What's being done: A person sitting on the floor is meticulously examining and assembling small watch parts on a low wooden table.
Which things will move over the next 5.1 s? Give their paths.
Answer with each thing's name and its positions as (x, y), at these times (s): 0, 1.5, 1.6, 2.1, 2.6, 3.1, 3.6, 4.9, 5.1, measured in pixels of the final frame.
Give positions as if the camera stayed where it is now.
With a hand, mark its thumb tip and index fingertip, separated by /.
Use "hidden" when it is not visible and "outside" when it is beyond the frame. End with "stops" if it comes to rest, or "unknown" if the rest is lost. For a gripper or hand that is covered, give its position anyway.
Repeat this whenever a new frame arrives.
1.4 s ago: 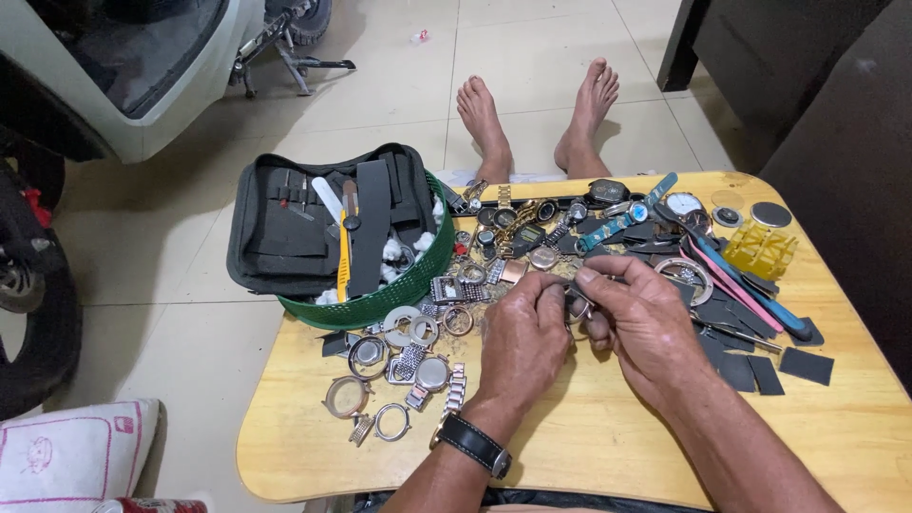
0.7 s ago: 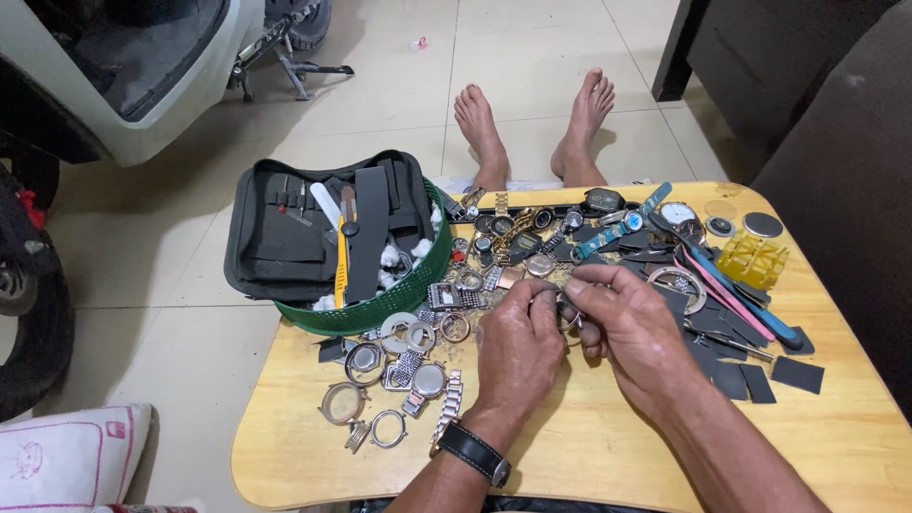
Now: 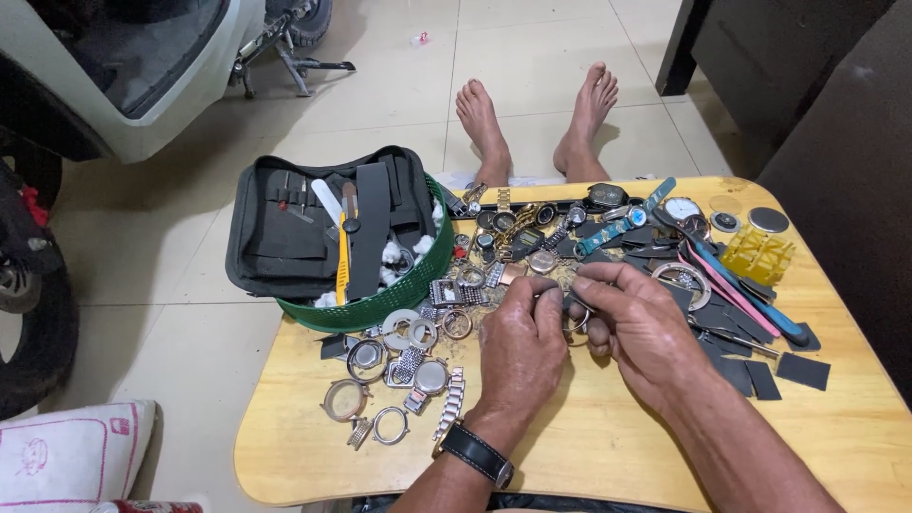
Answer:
left hand: (557, 293)/(560, 288) (546, 287)/(559, 287) (558, 293)/(571, 295) (552, 291)/(563, 288) (556, 289)/(562, 284) (546, 286)/(557, 286) (548, 286)/(560, 292) (551, 287)/(556, 286) (536, 279)/(543, 280)

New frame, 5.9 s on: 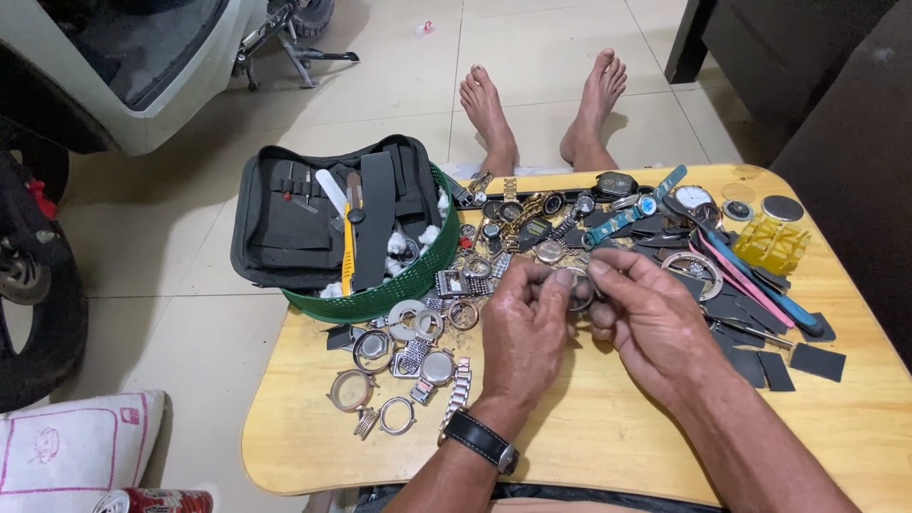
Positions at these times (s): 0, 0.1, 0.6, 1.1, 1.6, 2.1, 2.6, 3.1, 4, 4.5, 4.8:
left hand: (562, 271)/(563, 277) (556, 269)/(556, 269) (579, 285)/(573, 277) (577, 291)/(588, 282) (566, 277)/(580, 294) (552, 272)/(573, 292) (575, 291)/(593, 286) (568, 284)/(586, 279) (571, 290)/(591, 288) (566, 288)/(587, 290) (563, 287)/(586, 288)

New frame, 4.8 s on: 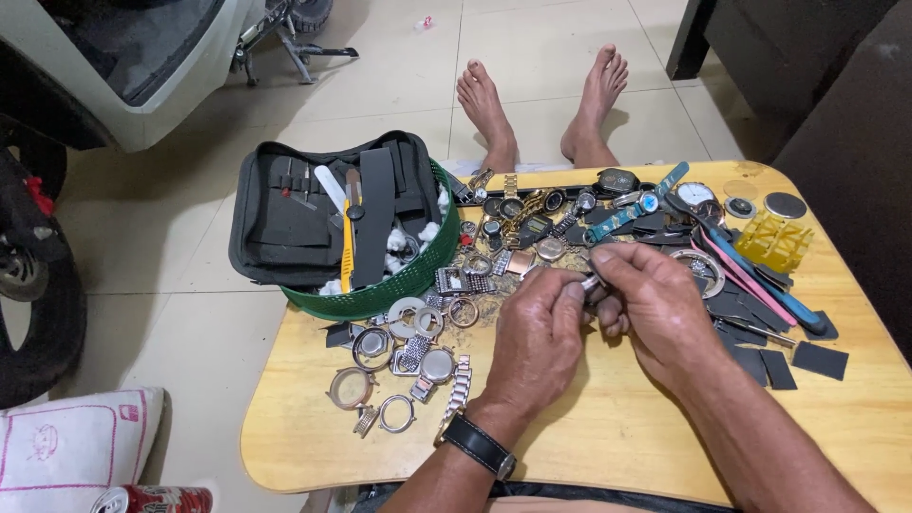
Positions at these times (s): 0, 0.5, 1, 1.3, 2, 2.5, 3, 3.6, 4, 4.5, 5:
round metal watch case: (590, 286) (575, 274) (580, 290) (580, 290) (588, 294) (583, 295) (591, 297) (593, 299) (598, 303) (582, 293) (601, 309)
small dark sandpaper piece: (597, 272) (592, 281) (594, 285) (595, 283) (591, 279) (588, 283) (589, 283) (590, 284) (589, 281) (591, 289) (589, 282)
left hand: (565, 285)/(589, 287) (564, 280)/(562, 254) (557, 279)/(568, 273) (557, 279)/(567, 273) (565, 281)/(573, 279) (559, 279)/(573, 279) (567, 286)/(579, 287) (560, 283)/(577, 283) (572, 287)/(588, 291) (557, 281)/(569, 279) (576, 298)/(585, 279)
right hand: (602, 253)/(599, 253) (597, 261)/(602, 250) (597, 268)/(592, 250) (599, 263)/(601, 247) (600, 257)/(598, 246) (596, 267)/(599, 252) (602, 258)/(603, 250) (601, 264)/(598, 249) stops

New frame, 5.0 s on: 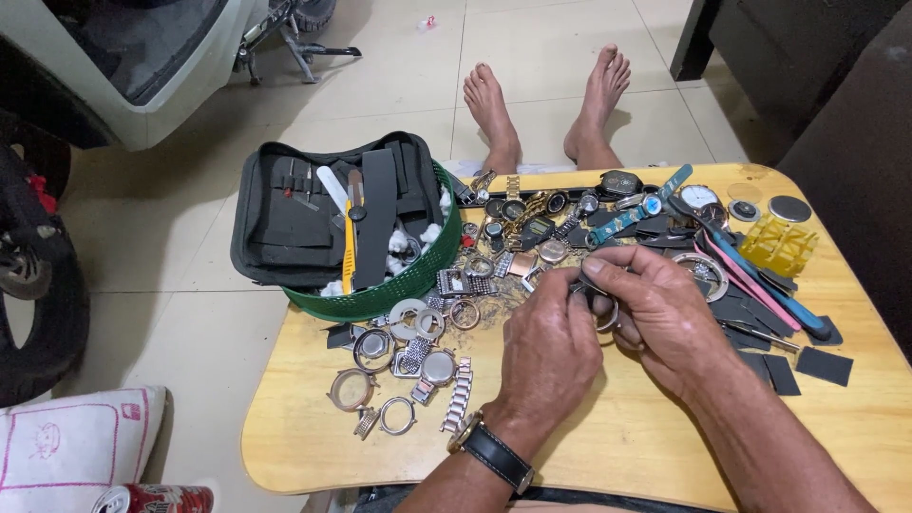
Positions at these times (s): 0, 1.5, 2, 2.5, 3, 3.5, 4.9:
round metal watch case: (601, 309) (579, 286) (584, 290) (593, 299) (584, 292) (593, 299) (579, 290)
left hand: (576, 298)/(585, 279) (555, 282)/(567, 279) (559, 284)/(571, 280) (571, 283)/(581, 280) (558, 280)/(571, 276) (570, 284)/(583, 283) (561, 279)/(569, 271)
right hand: (598, 267)/(591, 263) (597, 264)/(598, 247) (604, 258)/(612, 245) (597, 259)/(600, 246) (601, 269)/(600, 249) (597, 264)/(600, 253) (594, 267)/(590, 255)

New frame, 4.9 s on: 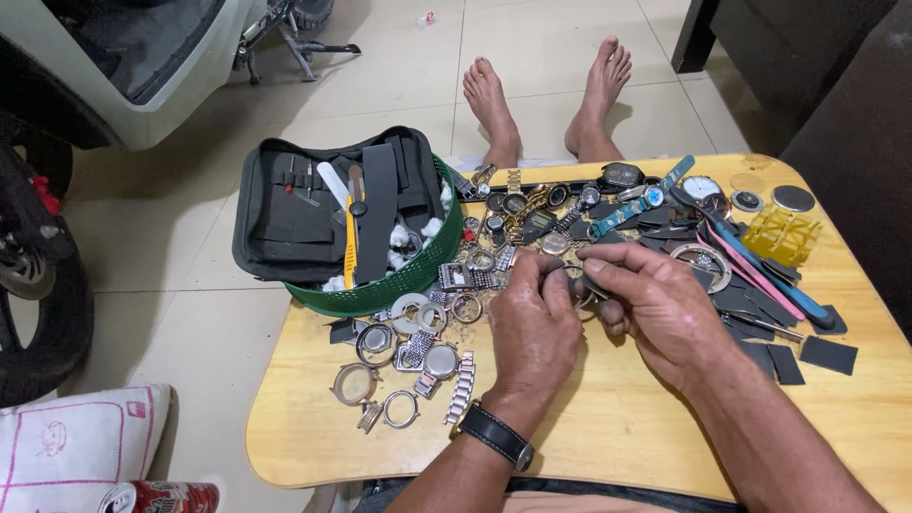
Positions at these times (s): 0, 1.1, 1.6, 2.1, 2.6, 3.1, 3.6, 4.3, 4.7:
round metal watch case: (577, 286) (583, 293) (588, 288) (586, 289) (580, 291) (585, 288) (586, 289) (585, 290) (596, 294)
left hand: (559, 275)/(567, 267) (565, 276)/(574, 272) (568, 273)/(574, 269) (563, 273)/(564, 260) (561, 271)/(565, 267) (568, 277)/(573, 272) (566, 275)/(574, 280) (558, 273)/(570, 275) (573, 278)/(577, 285)

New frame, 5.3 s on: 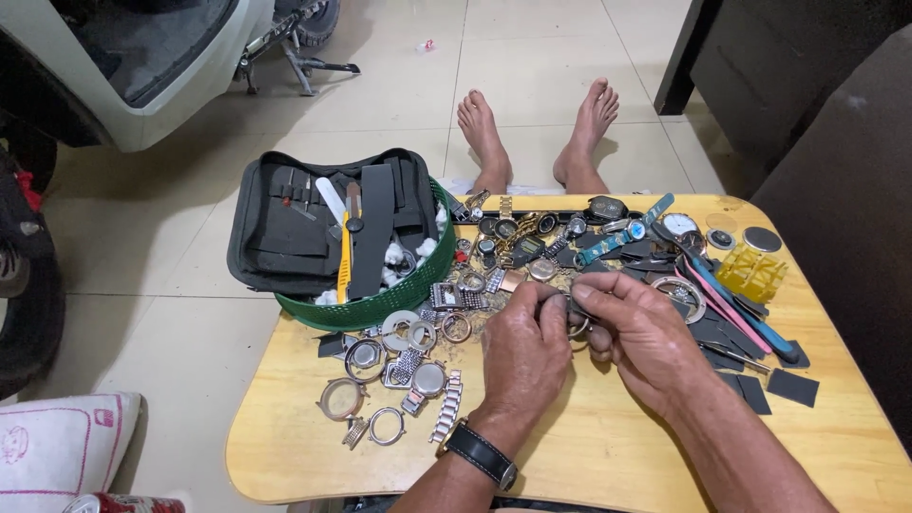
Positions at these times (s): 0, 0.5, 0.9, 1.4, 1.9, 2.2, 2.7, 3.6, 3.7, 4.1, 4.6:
right hand: (585, 293)/(578, 283) (581, 283)/(581, 276) (583, 283)/(585, 274) (582, 284)/(585, 275) (594, 292)/(589, 274) (589, 292)/(580, 270) (581, 294)/(578, 271) (594, 283)/(590, 264) (586, 288)/(581, 268) stops

